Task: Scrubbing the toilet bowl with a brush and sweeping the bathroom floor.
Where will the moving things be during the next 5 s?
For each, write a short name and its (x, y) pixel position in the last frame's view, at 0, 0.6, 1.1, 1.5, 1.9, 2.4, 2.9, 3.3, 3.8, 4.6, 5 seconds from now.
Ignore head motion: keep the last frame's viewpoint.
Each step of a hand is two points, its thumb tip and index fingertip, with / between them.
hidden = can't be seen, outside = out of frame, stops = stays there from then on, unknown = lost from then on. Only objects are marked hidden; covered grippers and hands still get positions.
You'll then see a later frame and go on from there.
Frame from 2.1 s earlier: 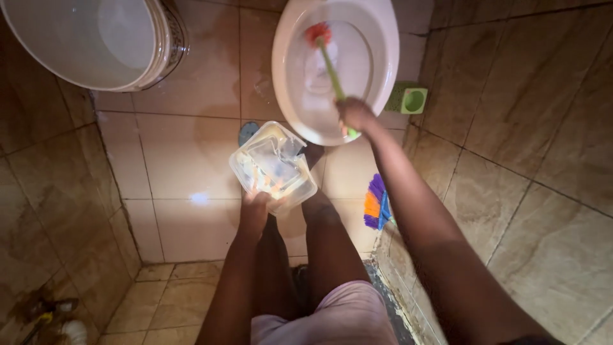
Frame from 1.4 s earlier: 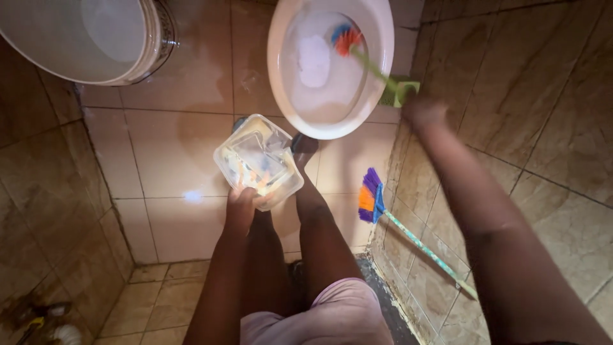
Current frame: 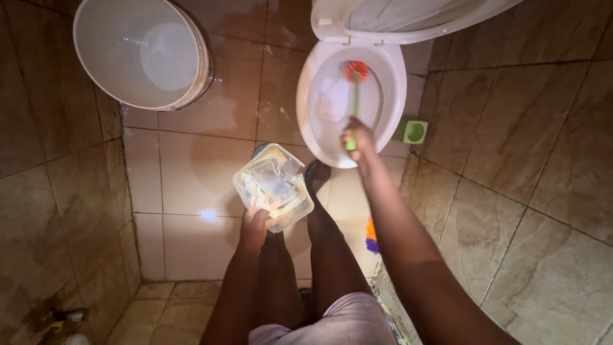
green-handled toilet brush with orange and blue bristles: (355, 103) (390, 141) (329, 151) (350, 172) (346, 133) (342, 134) (334, 149) (333, 118) (330, 109) (330, 107) (342, 150)
clear square plastic container: (273, 187) (280, 190) (282, 185) (277, 187) (269, 191) (270, 184) (274, 186) (271, 191) (262, 184) (262, 181) (271, 177)
right hand: (347, 122)/(344, 124) (420, 165)/(422, 164) (343, 187)/(348, 190) (368, 198)/(369, 194) (364, 158)/(367, 155) (359, 162)/(361, 162) (356, 178)/(360, 184) (340, 142)/(338, 146) (333, 122)/(331, 125) (335, 127)/(333, 126) (371, 178)/(372, 167)

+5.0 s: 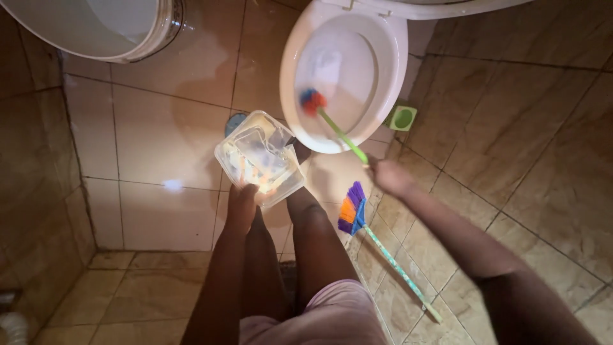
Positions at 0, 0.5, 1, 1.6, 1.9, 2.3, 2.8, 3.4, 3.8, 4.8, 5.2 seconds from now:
green-handled toilet brush with orange and blue bristles: (339, 132) (356, 119) (335, 94) (357, 130) (345, 111) (351, 114) (351, 145) (347, 138) (328, 137) (297, 128) (297, 123)
clear square plastic container: (260, 158) (259, 163) (263, 158) (309, 164) (335, 154) (360, 145) (359, 116) (263, 106) (185, 86) (153, 55) (173, 49)
white plastic bucket: (94, 17) (94, 17) (94, 17) (94, 17) (94, 17) (94, 17) (94, 17) (94, 17) (94, 17) (84, 37) (106, 42)
left hand: (254, 187)/(253, 171) (253, 192)/(249, 172) (256, 191)/(257, 173) (298, 191)/(293, 160) (318, 185)/(291, 151) (342, 180)/(311, 143) (335, 150)/(308, 105) (272, 134)/(253, 130) (180, 112)/(184, 104) (126, 66)/(130, 63) (144, 57)/(142, 50)
right hand: (368, 166)/(369, 154) (380, 143)/(382, 138) (340, 137)/(343, 132) (369, 163)/(357, 159) (353, 144)/(339, 143) (361, 138)/(349, 140) (362, 161)/(355, 159) (358, 171)/(359, 154) (342, 168)/(343, 153) (299, 161)/(305, 146) (298, 160)/(306, 143)

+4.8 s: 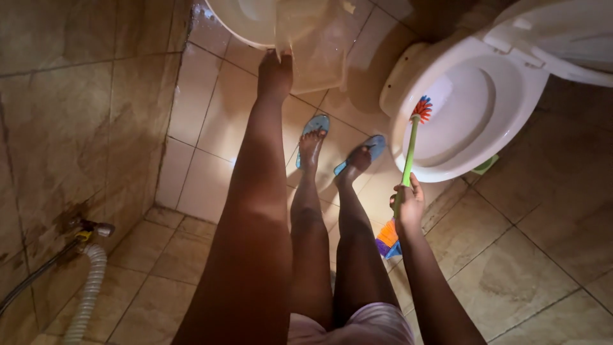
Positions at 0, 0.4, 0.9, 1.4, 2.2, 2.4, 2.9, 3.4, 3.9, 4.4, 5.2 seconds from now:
green-handled toilet brush with orange and blue bristles: (410, 155) (413, 150) (421, 155) (424, 165) (430, 171) (424, 170) (427, 166) (440, 167) (436, 177) (462, 151) (461, 183)
clear square plastic container: (311, 48) (321, 45) (321, 60) (337, 125) (330, 149) (302, 125) (305, 124) (310, 106) (329, 139) (430, 185) (440, 174)
white plastic bucket: (261, 14) (266, 23) (276, 25) (291, 68) (307, 118) stops
left hand: (287, 51)/(286, 48) (293, 46)/(292, 39) (295, 55)/(291, 59) (314, 126)/(310, 125) (310, 154)/(306, 148) (297, 137)/(276, 115) (306, 127)/(287, 115) (304, 123)/(299, 109) (321, 163)/(318, 146) (402, 201)/(398, 191) (418, 181)/(406, 155)
right hand: (402, 188)/(410, 174) (402, 187)/(412, 172) (412, 191)/(420, 178) (418, 201)/(424, 186) (423, 209)/(430, 194) (420, 206)/(427, 192) (421, 205)/(429, 190) (429, 207)/(440, 192) (427, 217)/(435, 200) (453, 189)/(447, 173) (463, 219)/(458, 202)

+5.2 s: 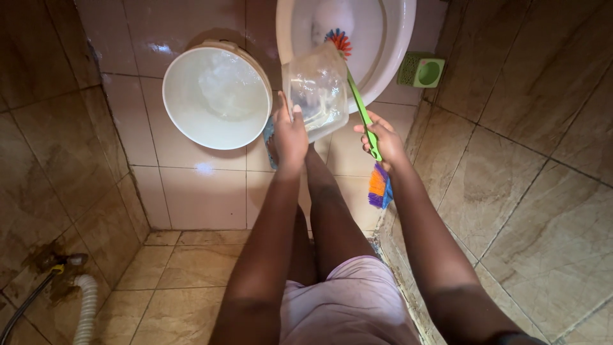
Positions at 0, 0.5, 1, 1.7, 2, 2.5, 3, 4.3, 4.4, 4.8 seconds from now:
green-handled toilet brush with orange and blue bristles: (356, 94) (365, 102) (368, 103) (363, 104) (363, 105) (342, 111) (340, 94) (340, 98) (344, 100) (414, 129)
clear square plastic container: (315, 93) (319, 78) (324, 77) (346, 49) (300, 54) (207, 103) (204, 101) (216, 105) (231, 110) (336, 122)
left hand: (297, 108)/(278, 90) (303, 91)/(280, 74) (319, 88)/(288, 68) (343, 86)/(314, 32) (321, 90)/(265, 59) (207, 125)/(188, 129) (222, 110)/(186, 108) (220, 135)/(212, 114) (228, 141)/(222, 121) (312, 143)/(315, 124)
right hand: (371, 125)/(366, 113) (378, 136)/(373, 120) (386, 153)/(386, 130) (385, 153)/(387, 131) (380, 141)/(382, 117) (364, 149)/(363, 126) (351, 147)/(355, 128) (345, 158)/(351, 136) (348, 163)/(355, 141) (394, 193)/(405, 170)

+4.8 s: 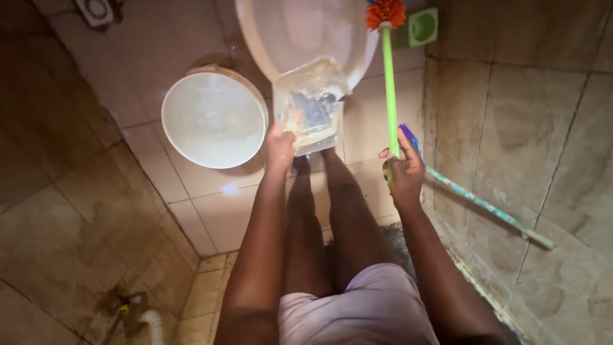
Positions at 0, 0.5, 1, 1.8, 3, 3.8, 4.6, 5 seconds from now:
green-handled toilet brush with orange and blue bristles: (389, 81) (460, 83) (470, 79) (447, 68) (435, 39) (433, 96) (436, 116) (457, 73)
clear square plastic container: (309, 105) (401, 77) (412, 56) (377, 79) (368, 81) (365, 80) (338, 92) (333, 89)
green toilet brush holder: (419, 28) (419, 28) (419, 28) (419, 28) outside (450, 27) outside outside
left hand: (291, 135)/(290, 115) (371, 98)/(375, 83) (389, 73)/(388, 68) (371, 110)/(359, 84) (370, 107)/(355, 79) (366, 107)/(351, 80) (343, 115)/(327, 90) (341, 116)/(326, 91)
right hand: (391, 159)/(397, 130) (449, 144)/(456, 124) (462, 126)/(468, 109) (449, 102)/(448, 87) (436, 73)/(440, 57) (431, 121)/(435, 110) (436, 135)/(441, 127) (445, 131)/(448, 125)

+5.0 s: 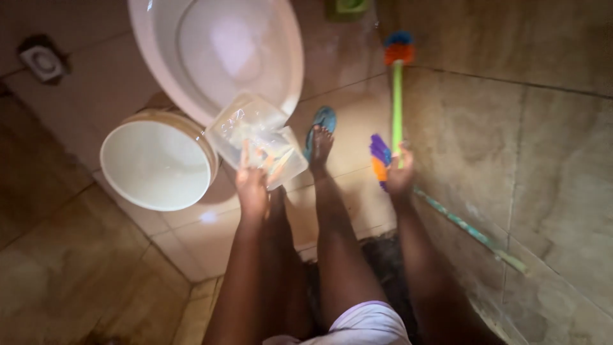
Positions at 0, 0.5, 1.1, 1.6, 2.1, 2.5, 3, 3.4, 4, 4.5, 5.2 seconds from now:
green-handled toilet brush with orange and blue bristles: (397, 101) (391, 143) (369, 62) (384, 146) (378, 117) (385, 160) (398, 115) (343, 62) (385, 111) (389, 114) (389, 114)
clear square plastic container: (256, 140) (269, 135) (257, 148) (262, 142) (258, 145) (254, 150) (246, 158) (246, 159) (246, 160) (254, 148) (221, 120)
green toilet brush holder: (347, 8) (347, 8) (347, 8) (358, 84) (355, 60) (322, 38) (322, 38) (322, 38) (363, 104) stops
left hand: (266, 167)/(250, 142) (267, 167)/(254, 141) (267, 176)/(250, 149) (267, 172)/(251, 143) (267, 175)/(249, 145) (266, 173)/(248, 147) (257, 182)/(240, 160) (256, 186)/(239, 162) (256, 187)/(237, 164) (254, 181)/(222, 165) (217, 140)/(218, 119)
right hand: (394, 160)/(397, 153) (385, 169)/(385, 168) (377, 102)/(380, 99) (384, 171)/(384, 168) (384, 153)/(385, 147) (394, 167)/(398, 164) (400, 158)/(401, 154) (361, 92)/(359, 84) (393, 113)/(393, 109) (341, 101)/(333, 106) (228, 145)/(216, 103)

